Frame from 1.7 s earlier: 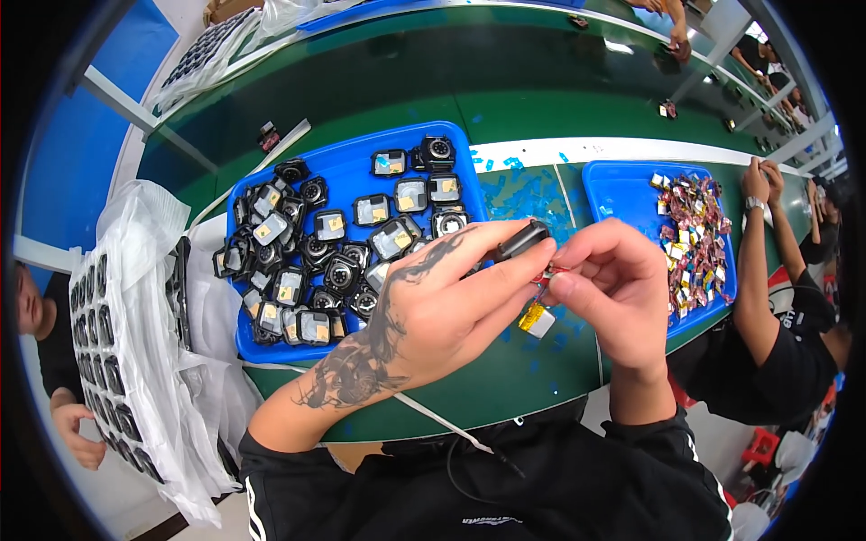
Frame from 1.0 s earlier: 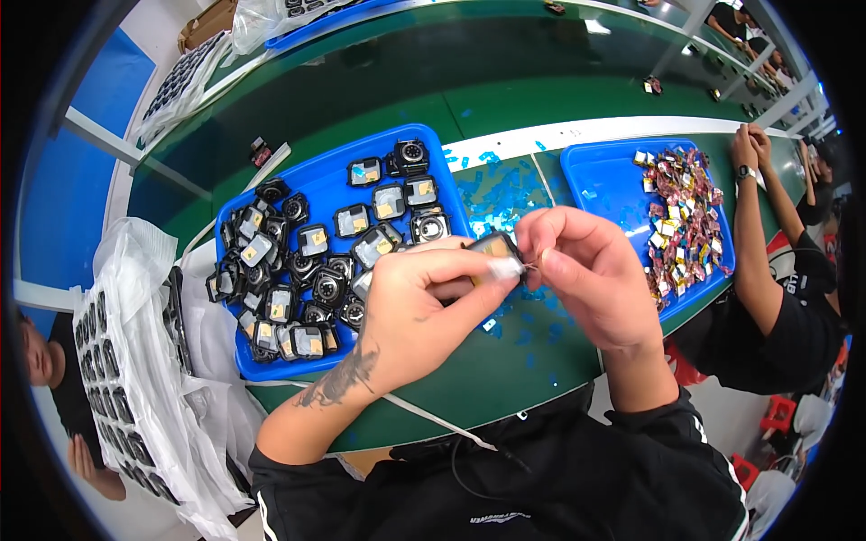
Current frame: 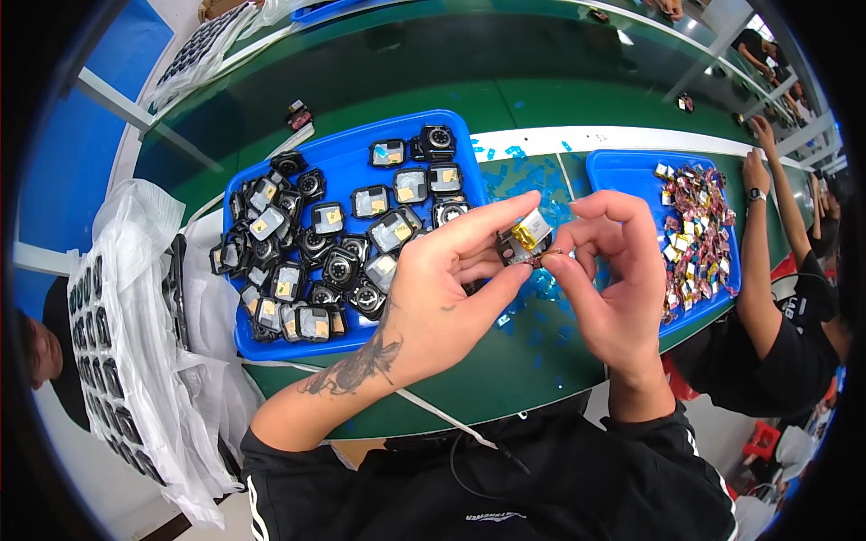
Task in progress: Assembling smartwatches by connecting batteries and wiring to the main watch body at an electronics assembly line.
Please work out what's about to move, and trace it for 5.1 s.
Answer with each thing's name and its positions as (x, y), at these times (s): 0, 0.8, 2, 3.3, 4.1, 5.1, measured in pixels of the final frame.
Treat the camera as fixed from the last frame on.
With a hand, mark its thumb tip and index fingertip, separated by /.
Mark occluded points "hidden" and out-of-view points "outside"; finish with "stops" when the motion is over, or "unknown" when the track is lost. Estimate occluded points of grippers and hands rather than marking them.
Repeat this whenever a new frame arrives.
black smartwatch body: (518, 245) (501, 244) (638, 103) stops
red circuit board with wired battery: (532, 239) (497, 239) (632, 98) stops
black smartwatch body: hidden hidden (458, 203) (485, 217) (501, 248) (525, 230)
red circuit board with wired battery: hidden hidden (667, 279) (612, 214) (549, 266) (525, 276)
left hand: (523, 277)/(527, 196) (520, 265)/(522, 213) (458, 191)/(464, 171) (513, 262)/(529, 218) (534, 290)/(536, 274) (506, 264)/(515, 192)
right hand: (550, 260)/(576, 206) (530, 261)/(542, 209) (658, 295)/(664, 273) (643, 241)/(643, 235) (553, 268)/(569, 261) (534, 261)/(539, 242)

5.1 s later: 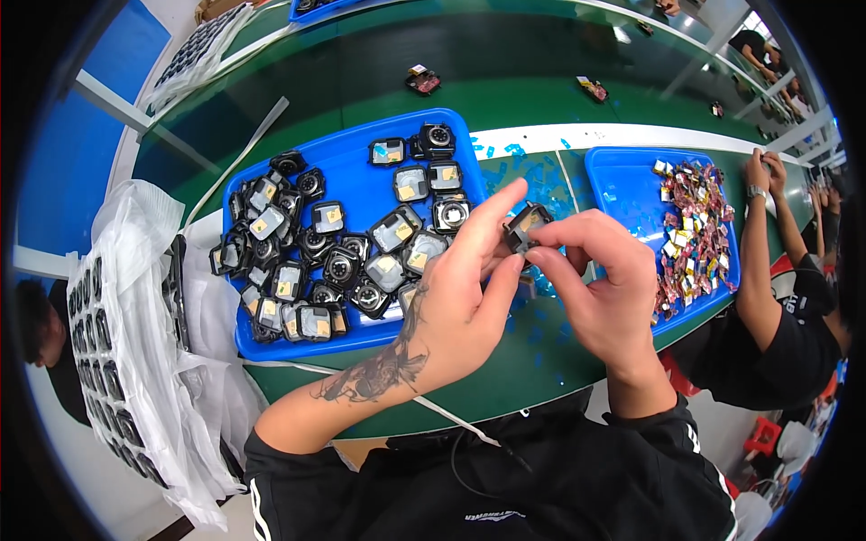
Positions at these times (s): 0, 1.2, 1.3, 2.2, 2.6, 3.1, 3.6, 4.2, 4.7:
black smartwatch body: (529, 227) (545, 241) (542, 239) (543, 241) (554, 263) (558, 267) (537, 259) (491, 250) (510, 104)
red circuit board with wired battery: (529, 273) (557, 285) (554, 283) (567, 280) (576, 293) (570, 285) (548, 280) (496, 281) (497, 104)
left hand: (510, 261)/(519, 188) (515, 278)/(530, 213) (515, 277)/(530, 214) (518, 277)/(550, 248) (537, 296)/(548, 285) (547, 290)/(557, 277) (544, 288)/(556, 238) (525, 264)/(531, 191) (402, 226)/(390, 209)
right hand: (538, 258)/(544, 239) (541, 259)/(556, 257) (538, 260)/(562, 255) (577, 265)/(568, 253) (585, 284)/(583, 267) (573, 284)/(580, 264) (565, 271)/(589, 233) (546, 253)/(556, 209) (517, 109)/(526, 87)

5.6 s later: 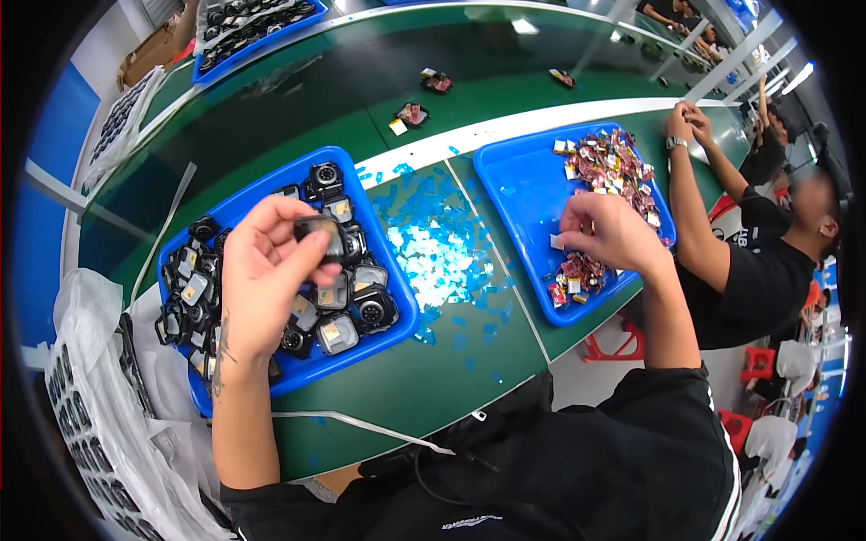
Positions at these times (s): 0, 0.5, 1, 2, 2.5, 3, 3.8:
black smartwatch body: (319, 238) (380, 259) (412, 266) (408, 266) (408, 272) (419, 287) (408, 242)
red circuit board with wired battery: (560, 242) (556, 235) (453, 281) (437, 272) (438, 268) (445, 297) (417, 300)
left hand: (325, 236)/(319, 216) (388, 269)/(399, 237) (449, 308)/(444, 280) (426, 292)/(429, 277) (430, 292)/(431, 284) (436, 292)/(446, 282) (404, 276)/(396, 214)
right hand: (565, 239)/(572, 230) (567, 243)/(572, 228) (453, 271)/(458, 260) (437, 277)/(449, 267) (454, 292)/(460, 289) (458, 281)/(447, 265) (423, 264)/(412, 245)

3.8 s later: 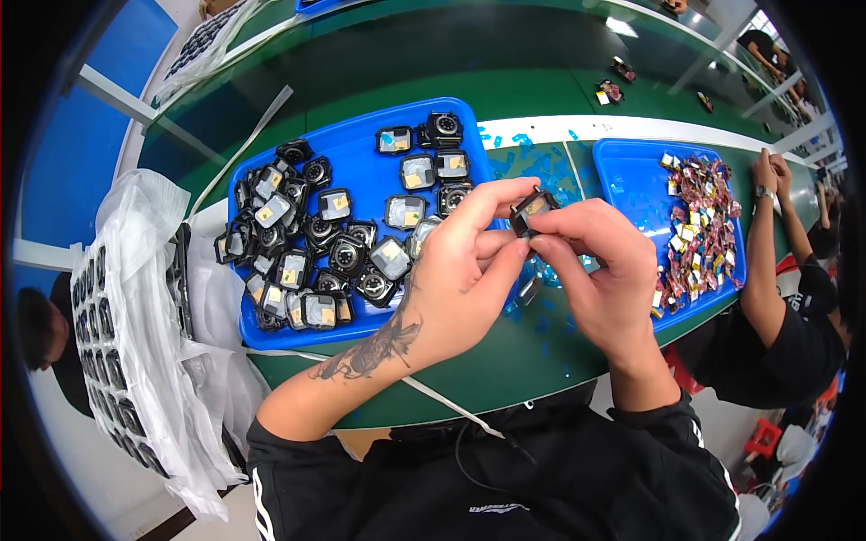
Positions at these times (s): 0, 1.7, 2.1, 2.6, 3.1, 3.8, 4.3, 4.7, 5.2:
black smartwatch body: (534, 214) (548, 236) (544, 243) (539, 232) (530, 222) (491, 226) (517, 80) (542, 78) (542, 78)
red circuit board with wired battery: (530, 275) (565, 292) (546, 238) (555, 235) (544, 217) (465, 229) (504, 81) (528, 71) (528, 71)
black smartwatch body: hidden hidden hidden hidden hidden hidden hidden (409, 166) (479, 203)
left hand: (523, 247)/(528, 182) (523, 276)/(541, 253) (542, 275)/(548, 250) (534, 269)/(551, 221) (529, 261)/(544, 190) (530, 240)/(530, 192) (413, 216)/(409, 185) (418, 167)/(420, 144) (483, 213)/(480, 154)
right hand: (543, 240)/(542, 218) (573, 268)/(573, 255) (561, 264)/(581, 236) (560, 258)/(590, 236) (550, 256)/(582, 227) (552, 233)/(563, 184) (523, 91)/(529, 72) (656, 112)/(656, 108) (681, 259)/(684, 250)

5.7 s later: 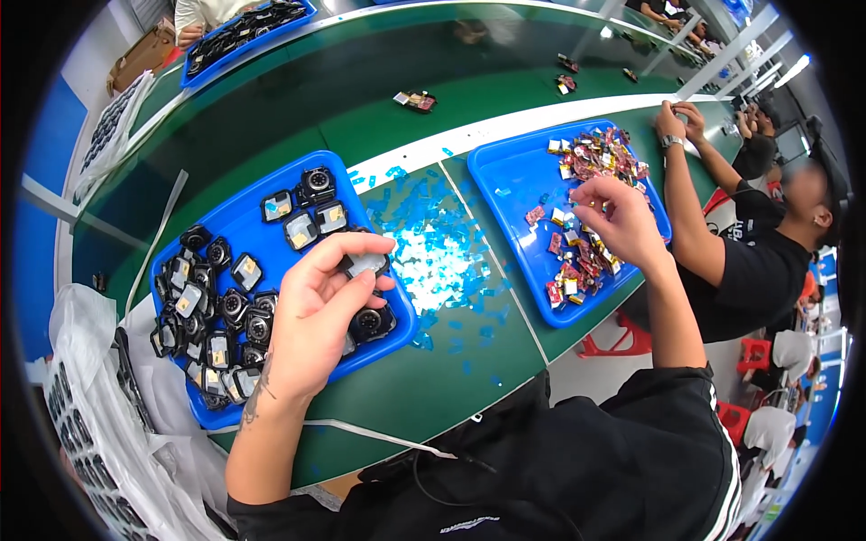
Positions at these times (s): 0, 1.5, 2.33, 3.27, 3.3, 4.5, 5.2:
black smartwatch body: (365, 262) (380, 279) (383, 249) (401, 255) (401, 255) (408, 264) (410, 275)
red circuit board with wired battery: (549, 216) (414, 289) (425, 280) (408, 286) (408, 286) (427, 305) (415, 299)
left hand: (374, 276)/(387, 245) (422, 297)/(416, 282) (387, 276)/(381, 201) (404, 292)/(405, 225) (404, 292)/(405, 226) (406, 300)/(416, 277) (411, 304)/(427, 255)
right hand: (579, 210)/(581, 199) (439, 316)/(448, 305) (447, 271)/(440, 252) (415, 268)/(415, 257) (415, 268)/(416, 259) (455, 285)/(450, 272) (442, 282)/(457, 249)

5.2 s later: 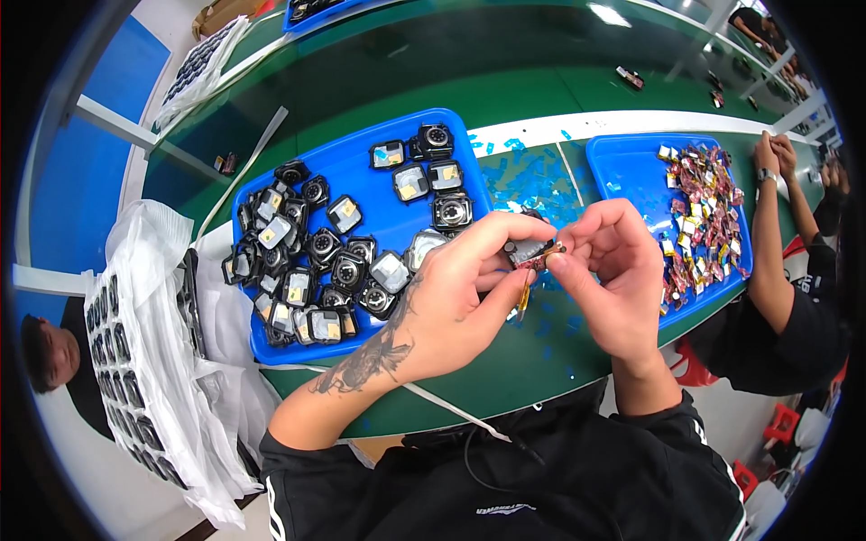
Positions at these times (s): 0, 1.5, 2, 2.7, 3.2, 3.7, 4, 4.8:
black smartwatch body: (528, 246) (544, 83) stops
red circuit board with wired battery: (532, 270) (529, 83) stops
black smartwatch body: hidden (396, 193) (439, 207) (523, 237) (495, 226) (526, 227) (511, 212) (528, 212)
red circuit board with wired battery: hidden hidden (647, 250) (556, 258) (525, 243) (546, 258) (520, 241) (529, 247)
left hand: (515, 277)/(542, 231) (387, 188)/(379, 176) (444, 196)/(443, 178) (547, 280)/(550, 245) (523, 250)/(525, 238) (523, 253)/(539, 233) (504, 238)/(514, 185) (513, 244)/(512, 183)
right hand: (550, 261)/(572, 231) (585, 78)/(584, 76) (660, 243)/(667, 233) (562, 257)/(563, 232) (553, 273)/(564, 262) (566, 258)/(561, 232) (541, 247)/(546, 227) (543, 243)/(546, 220)

